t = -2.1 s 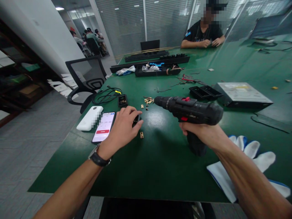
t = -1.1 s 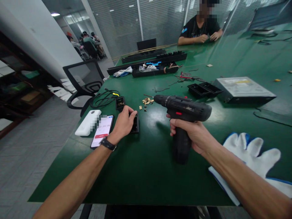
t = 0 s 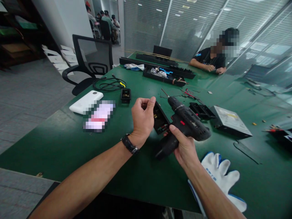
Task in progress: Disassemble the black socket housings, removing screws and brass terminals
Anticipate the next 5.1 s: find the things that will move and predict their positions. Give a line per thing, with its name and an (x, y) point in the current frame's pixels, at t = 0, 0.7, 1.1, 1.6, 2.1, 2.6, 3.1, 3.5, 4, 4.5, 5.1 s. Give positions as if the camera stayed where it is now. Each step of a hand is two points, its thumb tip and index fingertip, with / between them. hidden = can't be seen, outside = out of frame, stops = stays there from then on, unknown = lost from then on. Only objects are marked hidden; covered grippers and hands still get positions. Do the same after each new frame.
black socket housing with brass terminals: (159, 119) (157, 125) (159, 123) (159, 124) (161, 123) (166, 123) (154, 128) stops
left hand: (154, 97)/(152, 103) (154, 106)/(152, 111) (149, 111)/(149, 113) (150, 112)/(150, 114) (151, 111)/(149, 111) (157, 115)/(154, 108) (153, 115)/(152, 114) (146, 110)/(148, 108) (148, 111)/(149, 113) (146, 90)/(146, 88) (145, 88)/(146, 88)
right hand: (170, 126)/(175, 124) (172, 125)/(176, 121) (173, 124)/(177, 120) (173, 124)/(176, 121) (174, 124)/(176, 123) (173, 125)/(176, 125) (177, 124)/(177, 126) (175, 125)/(174, 126) (175, 126)/(173, 127) (173, 131)/(171, 134) (171, 133)/(171, 136)

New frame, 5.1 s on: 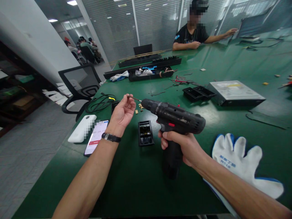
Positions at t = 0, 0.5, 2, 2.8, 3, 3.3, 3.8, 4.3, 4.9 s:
black cordless drill: (176, 122) (176, 123) (178, 120) (170, 129) (170, 129) (171, 130) stops
black socket housing with brass terminals: (146, 133) (146, 133) (133, 120) (112, 110) (114, 110) (116, 111) (120, 112) (123, 113) (123, 114)
small brass screw terminal: (130, 96) (129, 97) (127, 93) (108, 106) (113, 104) (115, 104) hidden hidden hidden
left hand: (127, 96)/(128, 96) (126, 95)/(127, 95) (139, 132)/(129, 108) (123, 121)/(104, 98) (124, 121)/(106, 100) (125, 121)/(108, 101) (127, 122)/(114, 102) (130, 123)/(119, 104) (131, 124)/(119, 104)
right hand: (162, 135)/(163, 138) (163, 136)/(166, 142) (167, 131)/(159, 121) (158, 143)/(152, 135) (157, 143)/(151, 138) (157, 144)/(152, 142) (157, 146)/(162, 156) (158, 144)/(158, 150) (160, 146)/(165, 153)

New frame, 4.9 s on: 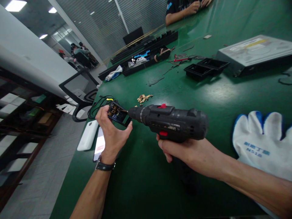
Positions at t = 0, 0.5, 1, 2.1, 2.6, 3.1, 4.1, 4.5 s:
black cordless drill: (172, 127) (172, 126) (172, 124) (180, 114) (185, 104) (187, 102) (181, 109) (178, 113)
black socket housing with brass terminals: (119, 114) (120, 114) (122, 114) (124, 118) (136, 121) stops
small brass screw terminal: hidden hidden hidden hidden hidden (142, 98) (123, 92) (121, 95)
left hand: (130, 123)/(110, 106) (131, 123)/(110, 106) (132, 123)/(111, 105) (135, 125)/(119, 107) (133, 110)/(131, 105) (145, 103)/(143, 105) (121, 94)/(121, 93) (119, 98)/(119, 95)
right hand: (161, 146)/(168, 155) (163, 147)/(171, 156) (162, 148)/(172, 156) (167, 135)/(170, 139) (172, 116)/(167, 112) (174, 114)/(168, 109) (167, 124)/(160, 117) (164, 129)/(157, 121)

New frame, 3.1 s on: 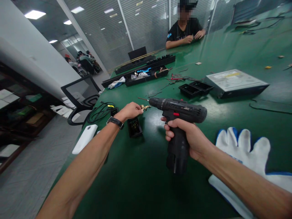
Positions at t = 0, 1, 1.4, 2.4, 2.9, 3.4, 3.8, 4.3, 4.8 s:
black cordless drill: (179, 115) (173, 120) (171, 123) (172, 122) (172, 122) (168, 128) (168, 131) (171, 126) (172, 124)
black socket housing with brass terminals: (135, 127) (135, 127) (135, 127) (135, 127) (133, 128) (104, 117) (102, 115) (116, 121) (114, 118)
small brass screw terminal: (142, 108) (126, 101) (124, 104) (116, 101) (117, 102) (100, 111) (103, 113) (110, 105) (115, 102)
left hand: (144, 113)/(142, 114) (124, 103)/(124, 102) (122, 106)/(122, 104) (112, 106)/(118, 106) (139, 137)/(124, 115) (119, 125)/(92, 109) (114, 124)/(89, 109) (122, 128)/(109, 111) (122, 129)/(109, 111)
right hand: (168, 124)/(163, 119) (162, 131)/(157, 125) (159, 135)/(154, 129) (163, 134)/(156, 129) (162, 134)/(154, 127) (156, 145)/(150, 139) (156, 147)/(149, 140) (160, 141)/(152, 135) (161, 139)/(153, 135)

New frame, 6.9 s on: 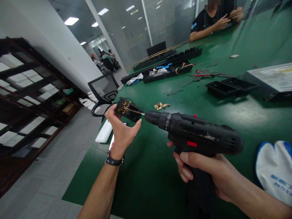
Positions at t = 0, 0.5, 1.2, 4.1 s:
black socket housing with brass terminals: (129, 110) (129, 110) (132, 110) (145, 115)
left hand: (140, 121)/(118, 105) (139, 120)/(116, 105) (143, 121)/(120, 105) (151, 128)/(142, 109)
right hand: (178, 152)/(169, 145) (175, 157)/(167, 149) (174, 159)/(165, 149) (181, 155)/(187, 163)

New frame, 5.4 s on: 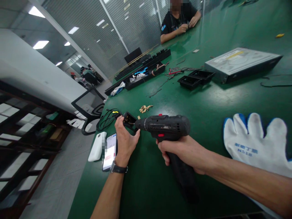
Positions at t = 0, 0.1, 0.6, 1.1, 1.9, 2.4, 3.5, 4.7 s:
black cordless drill: (166, 129) (166, 129) (165, 130) (165, 131) (176, 114) (182, 109) (176, 111) (176, 111)
black socket housing with brass terminals: (130, 122) (130, 121) (130, 122) (130, 124) (127, 117) (126, 107) (119, 112) (119, 112)
empty black socket housing: (189, 82) (189, 82) (189, 82) (189, 82) (189, 82) (189, 82) (189, 82) (140, 125)
left hand: (139, 130)/(124, 117) (139, 130)/(124, 117) (138, 129)/(125, 116) (138, 130)/(125, 116) (135, 123)/(122, 111) (132, 112)/(123, 104) (141, 134)/(143, 132) (121, 129)/(121, 127)
right hand: (160, 150)/(159, 152) (160, 150)/(158, 150) (159, 150)/(156, 147) (156, 149)/(155, 145) (166, 124)/(161, 121) (171, 116)/(170, 114) (193, 101)/(194, 100) (137, 117)/(137, 113)

